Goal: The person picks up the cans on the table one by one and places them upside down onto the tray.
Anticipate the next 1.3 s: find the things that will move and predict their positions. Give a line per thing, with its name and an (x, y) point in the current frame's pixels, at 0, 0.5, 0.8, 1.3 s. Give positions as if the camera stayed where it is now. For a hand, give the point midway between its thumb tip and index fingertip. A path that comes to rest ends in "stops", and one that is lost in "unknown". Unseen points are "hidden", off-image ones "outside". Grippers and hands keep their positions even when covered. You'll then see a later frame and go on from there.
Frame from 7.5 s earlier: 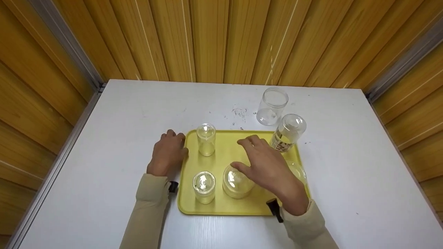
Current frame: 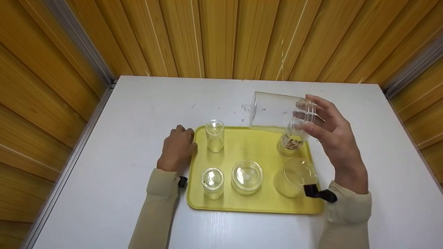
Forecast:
left hand: (197, 141) (197, 141) (197, 139) (202, 111)

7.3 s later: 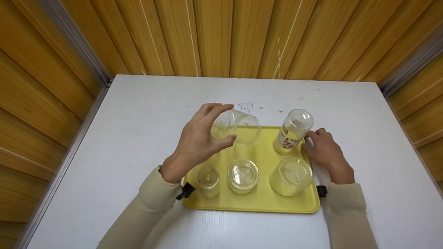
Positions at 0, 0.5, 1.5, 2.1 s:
large clear plastic jar: (237, 127) (241, 126) (247, 133) (247, 133)
left hand: (237, 124) (247, 123) (260, 133) (262, 135)

